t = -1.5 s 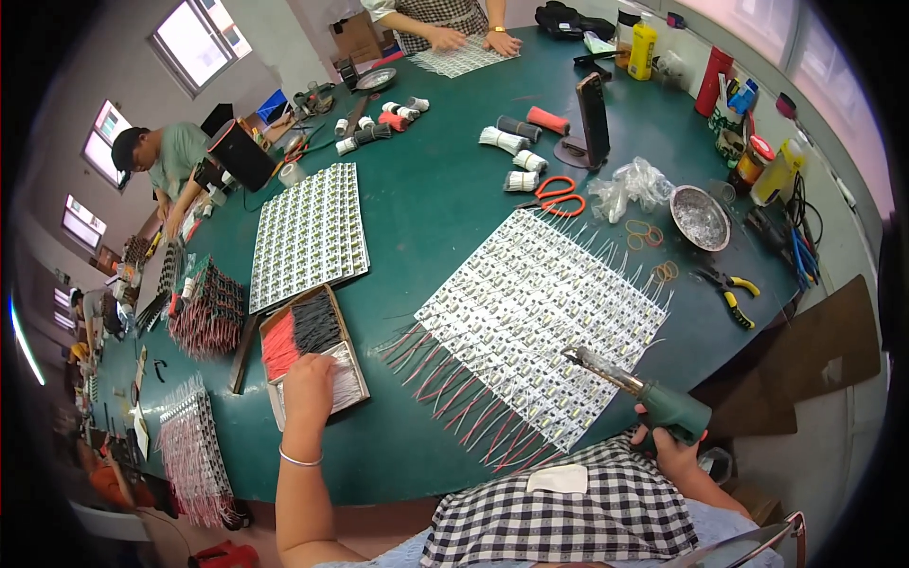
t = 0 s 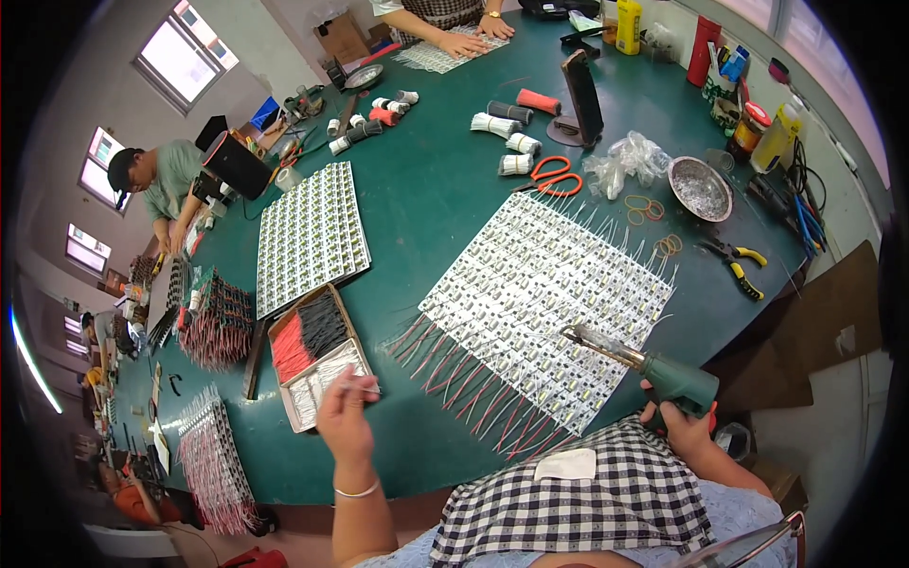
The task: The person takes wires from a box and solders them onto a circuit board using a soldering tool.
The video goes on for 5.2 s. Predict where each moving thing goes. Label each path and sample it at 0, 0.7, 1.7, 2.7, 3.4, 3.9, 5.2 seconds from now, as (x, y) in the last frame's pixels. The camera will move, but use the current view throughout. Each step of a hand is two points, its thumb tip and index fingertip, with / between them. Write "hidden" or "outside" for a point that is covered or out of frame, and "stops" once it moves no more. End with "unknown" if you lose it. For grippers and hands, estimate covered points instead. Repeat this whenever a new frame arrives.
green soldering gun: (672, 379) (690, 352) (588, 335) (701, 266) (720, 296) (688, 261) (548, 325)
small bunch of white wires: (358, 381) (399, 387) (557, 383) (430, 304) (442, 306) (434, 296) (443, 305)
left hand: (356, 383)/(351, 364) (398, 392)/(401, 380) (556, 384)/(562, 388) (425, 316)/(432, 305) (437, 302)/(438, 302) (420, 305)/(428, 298) (434, 320)/(441, 314)
right hand: (663, 406)/(657, 375) (673, 383)/(666, 347) (583, 378)/(570, 339) (707, 301)/(683, 268) (721, 329)/(705, 291) (670, 307)/(668, 252) (551, 363)/(541, 329)

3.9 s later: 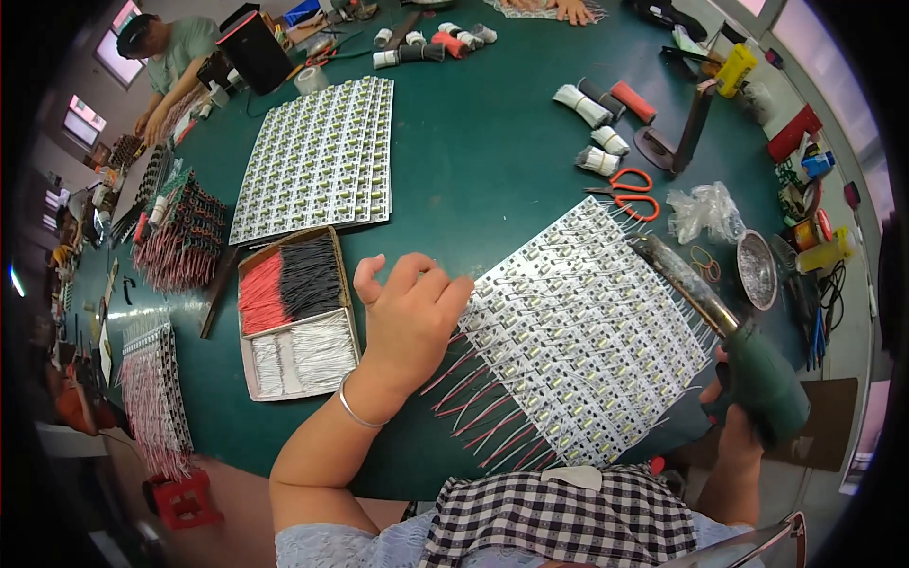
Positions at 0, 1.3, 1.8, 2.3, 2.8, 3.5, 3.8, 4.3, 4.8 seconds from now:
green soldering gun: (757, 366) (586, 361) (606, 357) (583, 354) (625, 356) (604, 377) (592, 377) (635, 374) (619, 396)
small bunch of white wires: (470, 288) (473, 298) (472, 298) (472, 297) (472, 295) (482, 310) (482, 310) (482, 308) (493, 324)
left hand: (450, 295)/(463, 289) (456, 313)/(467, 308) (452, 310)/(466, 305) (452, 308)/(466, 304) (453, 308)/(465, 305) (464, 321)/(476, 318) (465, 321)/(476, 318) (467, 319)/(475, 317) (476, 335)/(489, 333)
right hand: (729, 407)/(737, 343) (577, 403)/(579, 364) (584, 402)/(585, 377) (573, 400)/(575, 369) (603, 395)/(602, 357) (588, 419)/(589, 391) (581, 416)/(589, 377) (612, 410)/(611, 367) (600, 435)/(603, 408)

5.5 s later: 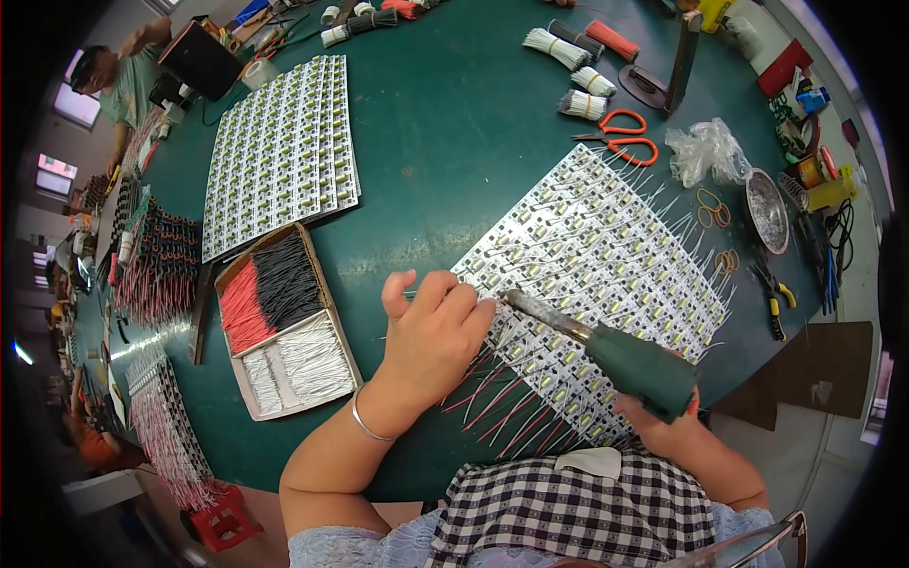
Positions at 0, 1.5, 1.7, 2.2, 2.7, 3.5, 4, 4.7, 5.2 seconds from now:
green soldering gun: (628, 362) (626, 361) (621, 361) (643, 361) (663, 373) (633, 378) (653, 375) (652, 394) (642, 393)
small bunch of white wires: (491, 300) (492, 303) (493, 304) (494, 304) (501, 313) (506, 319) (507, 317) (522, 333) (522, 334)
left hand: (475, 315)/(487, 309) (474, 322)/(486, 315) (474, 323)/(488, 314) (476, 322)/(491, 315) (480, 332)/(494, 322) (491, 334)/(500, 331) (487, 333)/(498, 330) (505, 347)/(516, 344) (504, 350)/(514, 345)
right hand: (615, 405)/(616, 372) (617, 406)/(622, 365) (614, 408)/(618, 365) (620, 407)/(620, 375) (637, 414)/(640, 380) (623, 415)/(627, 380) (630, 417)/(634, 386) (638, 431)/(642, 400) (634, 429)/(635, 401)

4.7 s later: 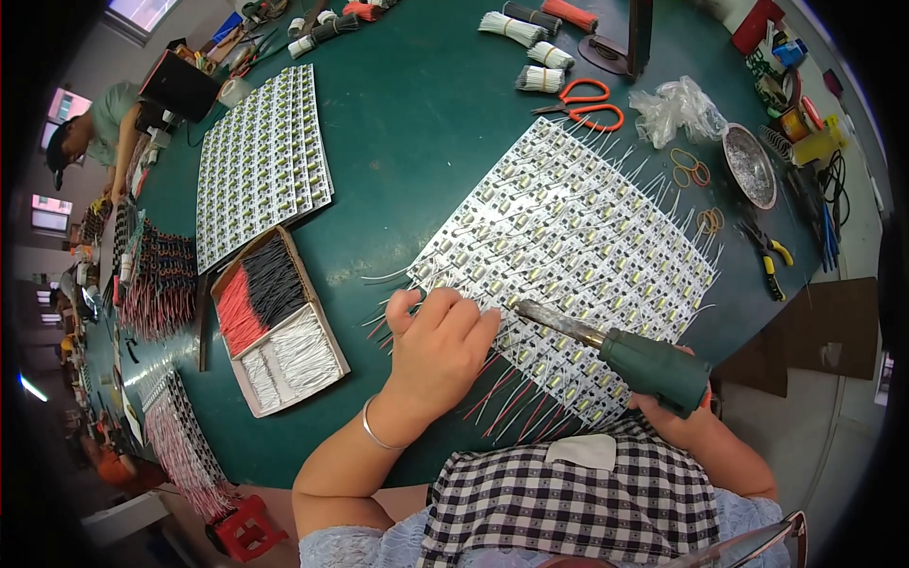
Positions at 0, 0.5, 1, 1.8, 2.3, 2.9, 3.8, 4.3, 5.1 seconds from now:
green soldering gun: (642, 364) (629, 363) (652, 354) (641, 375) (656, 378) (673, 387) (642, 392) (649, 391) (650, 390)
small bunch of white wires: (497, 310) (497, 310) (499, 309) (511, 323) (512, 323) (528, 337) (528, 336) (526, 338) (519, 343)
left hand: (482, 324)/(491, 321) (481, 327)/(490, 322) (477, 327)/(488, 323) (495, 339)/(507, 334) (494, 340)/(505, 333) (503, 352)/(520, 345) (506, 352)/(523, 347) (506, 353)/(519, 349) (497, 351)/(515, 349)
right hand: (630, 403)/(631, 371) (624, 401)/(621, 371) (633, 398)/(636, 366) (632, 412)/(637, 377) (634, 412)/(635, 383) (651, 420)/(655, 395) (632, 422)/(643, 382) (635, 426)/(642, 393) (633, 423)/(650, 380)

